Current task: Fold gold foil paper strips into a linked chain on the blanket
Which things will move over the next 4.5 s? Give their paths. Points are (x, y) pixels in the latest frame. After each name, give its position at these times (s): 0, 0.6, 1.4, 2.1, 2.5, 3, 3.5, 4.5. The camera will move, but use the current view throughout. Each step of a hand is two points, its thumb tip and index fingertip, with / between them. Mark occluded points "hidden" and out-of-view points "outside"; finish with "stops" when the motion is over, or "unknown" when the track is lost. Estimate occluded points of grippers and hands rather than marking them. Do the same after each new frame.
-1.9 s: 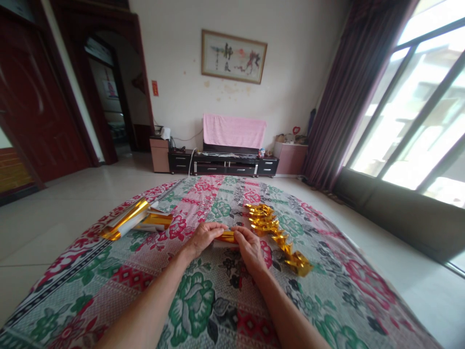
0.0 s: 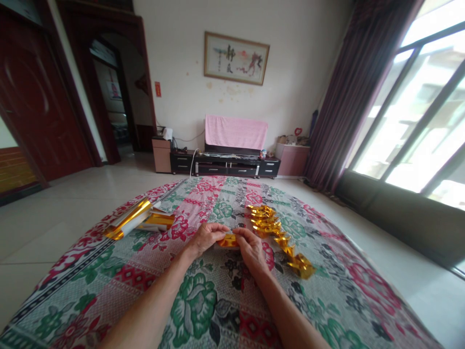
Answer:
left hand: (226, 235)/(230, 231) (226, 234)/(231, 230) (227, 234)/(232, 228) (227, 234)/(231, 228) (225, 234)/(229, 232) (224, 233)/(223, 240) (225, 233)/(224, 241) (226, 237)/(228, 243)
right hand: (238, 235)/(233, 233) (239, 238)/(231, 236) (239, 238)/(233, 231) (236, 235)/(232, 243) (236, 235)/(232, 243) (237, 236)/(233, 244) stops

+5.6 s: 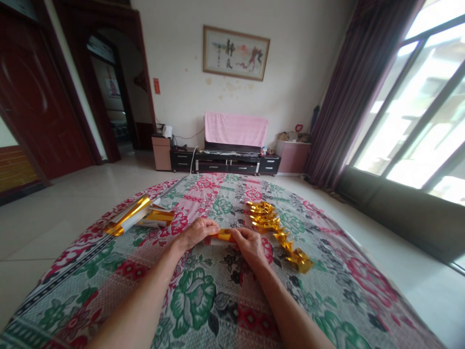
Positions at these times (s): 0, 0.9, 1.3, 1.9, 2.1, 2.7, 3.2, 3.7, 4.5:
gold foil paper sheet with white backing: (223, 237) (224, 227) (229, 234) (228, 236) (229, 238) (227, 227) (231, 224) stops
right hand: (233, 229)/(229, 234) (235, 229)/(231, 223) (235, 235)/(231, 223) (233, 231)/(232, 233) (232, 232)/(232, 236) (242, 227)/(235, 223) (236, 227)/(235, 228) (237, 227)/(240, 225) (236, 228)/(240, 227)

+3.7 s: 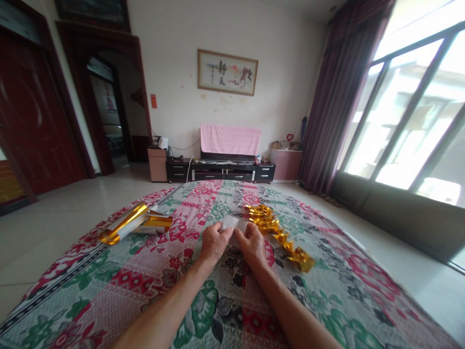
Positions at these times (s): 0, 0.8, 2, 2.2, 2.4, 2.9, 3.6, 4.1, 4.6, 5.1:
gold foil paper sheet with white backing: (233, 227) (232, 225) (234, 229) (234, 230) (233, 231) (229, 240) (225, 235) stops
left hand: (231, 228)/(228, 234) (230, 227)/(227, 233) (234, 226)/(235, 227) (236, 229)/(237, 227) (235, 230)/(236, 229) (230, 239)/(232, 228) (222, 233)/(226, 226) (220, 236)/(223, 234) stops
right hand: (237, 229)/(240, 228) (236, 230)/(239, 229) (237, 230)/(241, 227) (237, 230)/(242, 222) (238, 229)/(240, 220) (235, 229)/(233, 231) (227, 222)/(225, 225) (227, 226)/(226, 224) (228, 232)/(225, 233) (226, 238)/(225, 234)

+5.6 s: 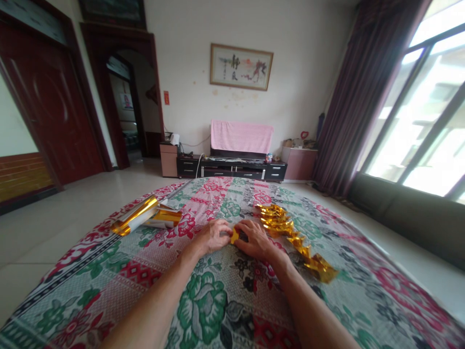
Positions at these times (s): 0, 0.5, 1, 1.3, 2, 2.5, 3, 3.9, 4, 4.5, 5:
left hand: (229, 238)/(232, 236) (229, 237)/(233, 235) (221, 237)/(227, 235) (212, 231)/(224, 227) (222, 236)/(227, 236) (219, 239)/(227, 236) (224, 237)/(227, 237) (221, 238)/(225, 239) (222, 238)/(225, 238) (224, 239)/(229, 238) (217, 230)/(226, 229)
right hand: (236, 241)/(234, 230) (239, 240)/(233, 242) (234, 243)/(232, 241) (235, 241)/(232, 242) (233, 241)/(232, 242) (235, 238)/(232, 242) (233, 240)/(232, 242) (238, 235)/(231, 240) (239, 236)/(231, 239) (240, 237)/(232, 240) (240, 237)/(231, 237)

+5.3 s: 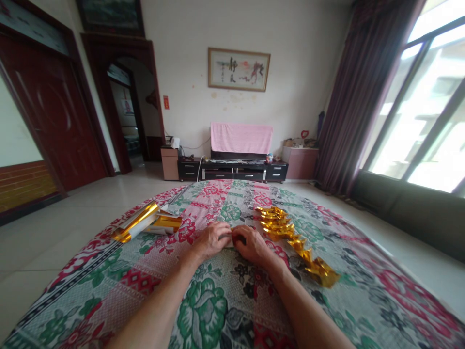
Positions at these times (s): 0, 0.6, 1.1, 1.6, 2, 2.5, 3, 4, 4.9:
left hand: (227, 238)/(234, 233) (230, 240)/(239, 244) (230, 242)/(240, 247) (229, 243)/(240, 246) (230, 243)/(239, 247) (230, 243)/(239, 248) (230, 243)/(239, 244) (220, 244)/(229, 241) (223, 242)/(229, 241)
right hand: (239, 241)/(232, 241) (239, 242)/(235, 226) (241, 235)/(235, 233) (240, 238)/(232, 227) (242, 240)/(234, 229) (241, 243)/(234, 231) (237, 243)/(233, 234) stops

